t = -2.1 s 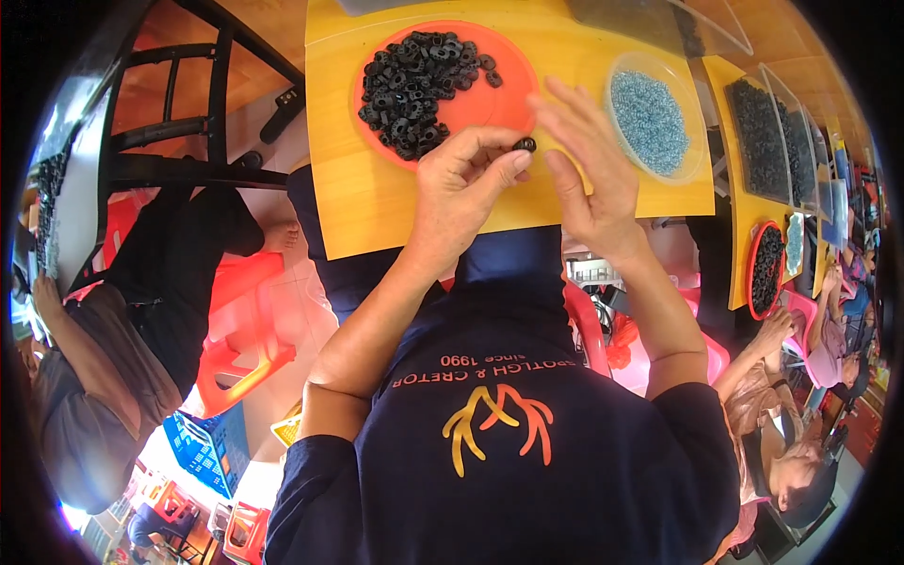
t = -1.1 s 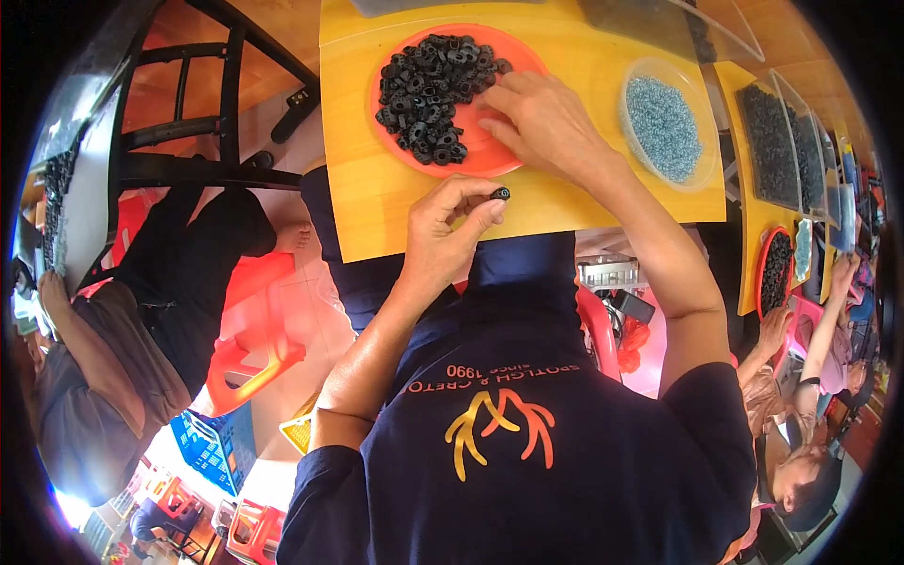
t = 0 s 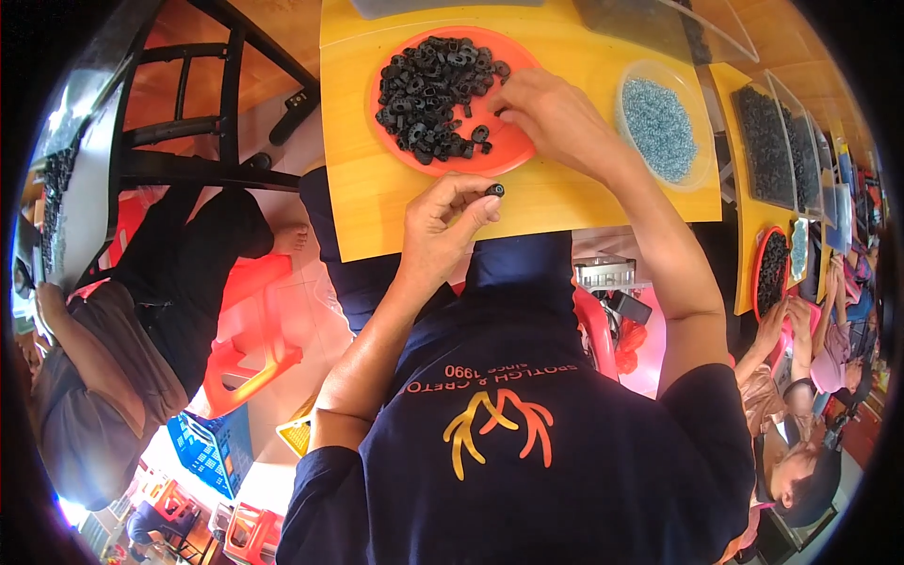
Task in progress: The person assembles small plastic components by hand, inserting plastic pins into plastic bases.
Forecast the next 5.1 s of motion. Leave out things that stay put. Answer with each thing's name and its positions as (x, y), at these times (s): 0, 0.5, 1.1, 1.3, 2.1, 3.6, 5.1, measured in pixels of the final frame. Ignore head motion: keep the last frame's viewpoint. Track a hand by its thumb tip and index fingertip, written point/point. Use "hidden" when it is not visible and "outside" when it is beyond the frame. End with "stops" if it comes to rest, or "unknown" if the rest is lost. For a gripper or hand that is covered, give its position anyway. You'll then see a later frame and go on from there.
black plastic base: (494, 191) (500, 168) (511, 183) (526, 209) (528, 181) (543, 161) hidden
small black plastic pin: hidden (517, 156) (520, 180) (536, 207) (538, 181) (555, 161) hidden
left hand: (494, 203)/(494, 188) (495, 177)/(498, 163) (511, 191)/(513, 177) (526, 214)/(529, 203) (524, 187)/(526, 171) (546, 176)/(555, 147) (478, 167)/(481, 149)
right hand: (510, 117)/(501, 103) (531, 153)/(511, 142) (530, 179)/(521, 168) (545, 204)/(548, 197) (543, 175)/(539, 191) (577, 135)/(520, 152) (515, 110)/(520, 104)

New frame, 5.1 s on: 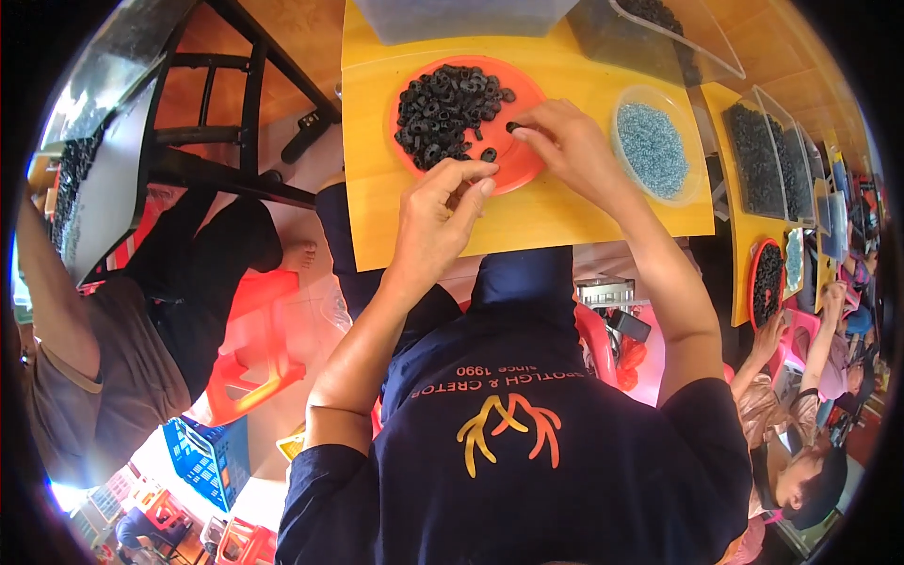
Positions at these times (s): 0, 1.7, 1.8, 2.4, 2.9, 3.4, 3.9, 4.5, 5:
black plastic base: (513, 127) (523, 215) (522, 215) (522, 216) (521, 217) (521, 216) (521, 217) (535, 215) (578, 199)
left hand: (487, 185)/(490, 169) (521, 223)/(521, 211) (521, 223)/(521, 211) (520, 224)/(521, 212) (519, 223)/(519, 211) (519, 224)/(519, 212) (519, 224)/(519, 212) (532, 225)/(534, 210) (574, 207)/(576, 196)
right hand: (520, 134)/(525, 128) (676, 137)/(678, 133) (677, 134)/(677, 130) (675, 151)/(673, 142) (670, 150)/(669, 139) (666, 152)/(670, 149) (657, 149)/(667, 149) (675, 143)/(667, 144) (684, 139)/(675, 128)

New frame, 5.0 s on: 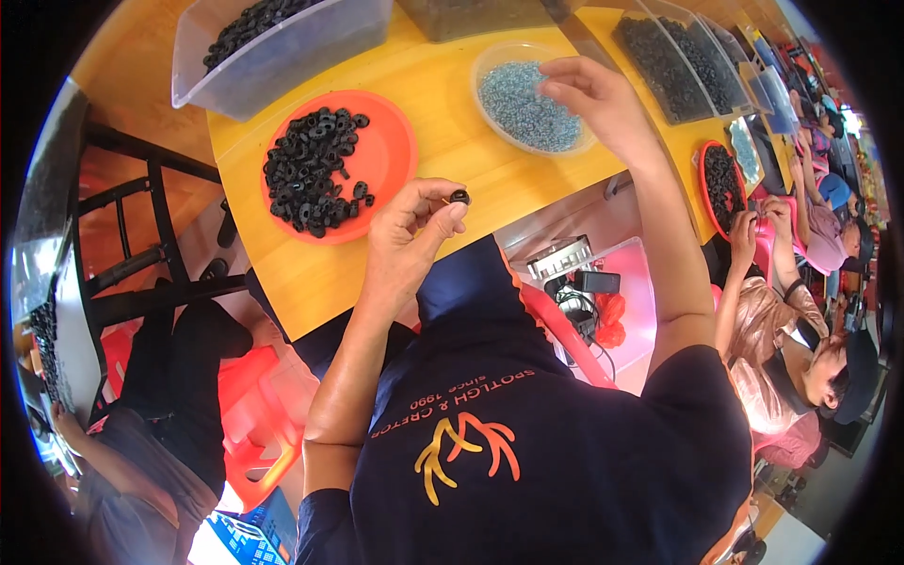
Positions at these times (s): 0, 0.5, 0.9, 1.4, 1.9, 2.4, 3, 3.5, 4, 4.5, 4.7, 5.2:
black plastic base: (459, 196) (462, 186) (450, 198) (402, 245) (394, 245) (391, 239) (398, 224) (404, 224) (423, 230) (421, 202) (411, 193) (405, 165)
small black plastic pin: (369, 201) (369, 201) (369, 201) (369, 201) hidden hidden (393, 218) (405, 223) (429, 229) (427, 201) (419, 188) (415, 156)
tiny metal spring: hidden (509, 134) (450, 190) (405, 242) (397, 243) (394, 237) hidden hidden hidden hidden hidden hidden
left hand: (457, 207)/(457, 193) (463, 195)/(463, 182) (452, 208)/(448, 196) (403, 253)/(400, 240) (395, 255)/(392, 243) (391, 250)/(392, 236) (395, 235)/(393, 220) (404, 229)/(403, 218) (426, 234)/(424, 222) (419, 210)/(415, 190) (428, 204)/(416, 170) (410, 171)/(403, 144)
right hand: (555, 81)/(543, 73) (519, 122)/(507, 120) (461, 191)/(458, 180) (404, 204)/(406, 193) (387, 182)/(393, 169) (400, 162)/(393, 155) (403, 209)/(393, 203) (410, 216)/(404, 204) (440, 226)/(458, 217) (424, 199)/(439, 216) (433, 160)/(400, 200) (443, 156)/(401, 179)

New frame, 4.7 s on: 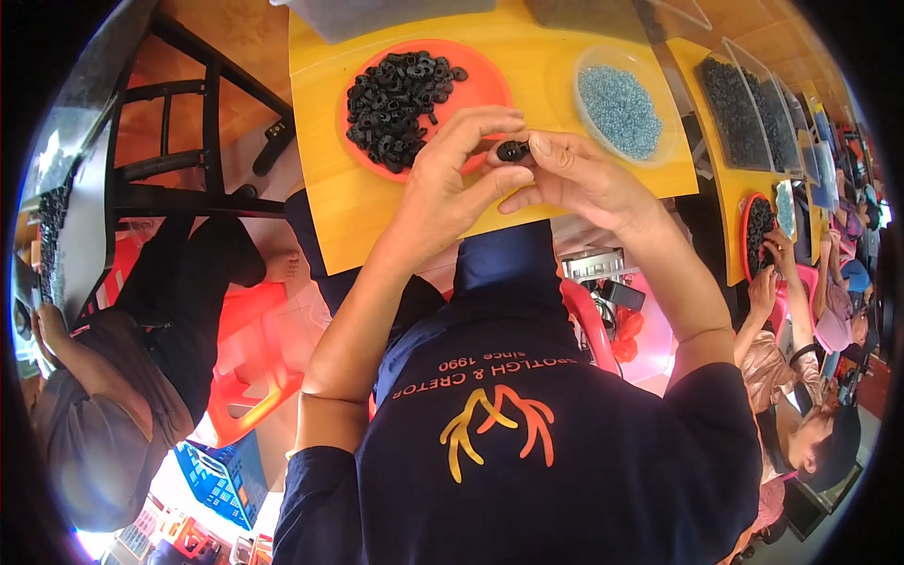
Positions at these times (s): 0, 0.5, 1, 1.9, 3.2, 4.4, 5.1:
black plastic base: (510, 151) (508, 124) hidden hidden hidden hidden hidden
small black plastic pin: (523, 148) (523, 117) hidden hidden hidden hidden hidden
black plastic base: (440, 137) (440, 137) (440, 137) (469, 145) hidden (495, 186) (495, 186)
left hand: (524, 166)/(519, 132) (511, 131)/(511, 105) outside (463, 163)/(458, 142) unknown
right hand: (544, 127)/(495, 155) (548, 127)/(497, 137) (481, 126)/(476, 122) (487, 137)/(474, 135) (656, 132)/(656, 123) (652, 123)/(650, 110) (654, 119)/(655, 111)

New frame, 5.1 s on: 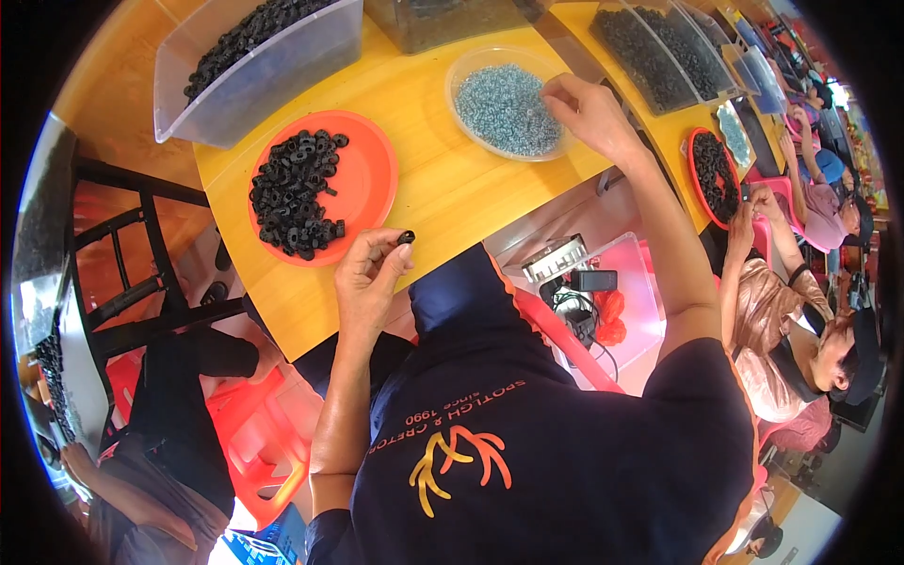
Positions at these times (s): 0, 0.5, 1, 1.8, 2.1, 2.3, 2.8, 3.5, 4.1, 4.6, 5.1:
black plastic base: (406, 238) (406, 238) (419, 230) (435, 223) (421, 248) (400, 270) (385, 270) (370, 239) (382, 239) (398, 249) (402, 243)
small black plastic pin: (331, 191) (331, 191) (331, 191) (331, 191) (331, 191) (331, 191) (347, 202) (380, 226) (381, 240) (401, 248) (408, 241)
tiny metal spring: hidden hidden hidden (443, 220) (423, 246) (402, 268) (390, 268) (374, 236) hidden hidden hidden
right hand: (550, 103)/(551, 94) (539, 116)/(535, 103) (552, 103)/(544, 94) (459, 217)/(445, 206) (427, 247)/(423, 230) (400, 261)/(399, 250) (342, 188)/(350, 170) (390, 223)/(389, 214) (387, 231)/(390, 225) (408, 252)/(433, 253) (410, 238)/(443, 247)

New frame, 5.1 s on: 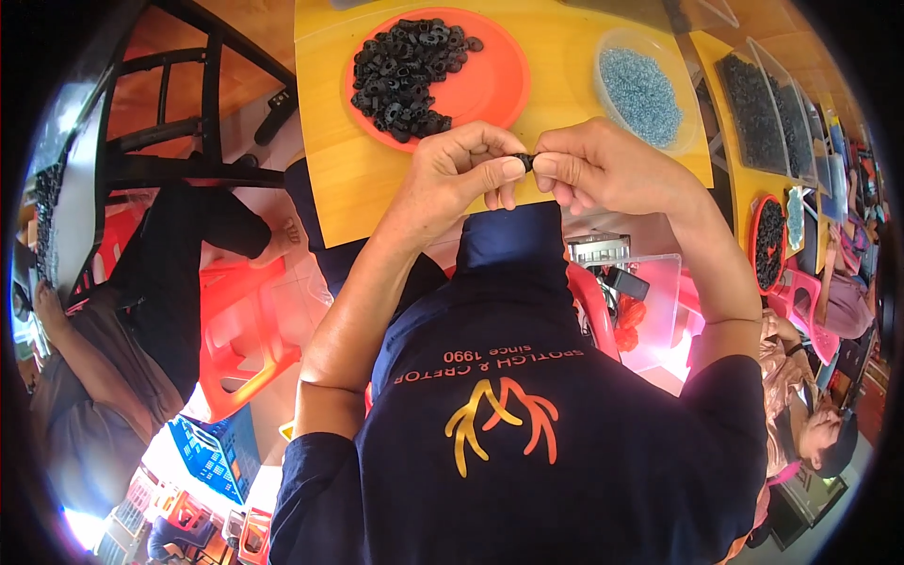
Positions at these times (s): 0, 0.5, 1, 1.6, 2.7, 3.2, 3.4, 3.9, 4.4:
black plastic base: (521, 162) (535, 149) (537, 140) hidden hidden hidden hidden hidden hidden
small black plastic pin: (531, 162) (552, 152) (552, 141) hidden hidden hidden hidden hidden hidden
left hand: (519, 165)/(522, 156) (541, 165)/(545, 125) (539, 151)/(547, 115) outside (518, 189)/(526, 168) (512, 185)/(521, 165) (515, 187)/(527, 167) (513, 187)/(527, 170) (515, 188)/(526, 174)
right hand: (535, 160)/(556, 184) (567, 143)/(512, 151) (568, 135)/(514, 133) (671, 100)/(665, 92) (662, 90)/(659, 78) (648, 84)/(650, 77) (638, 76)/(639, 68) (629, 77)/(630, 70) (670, 95)/(671, 89)

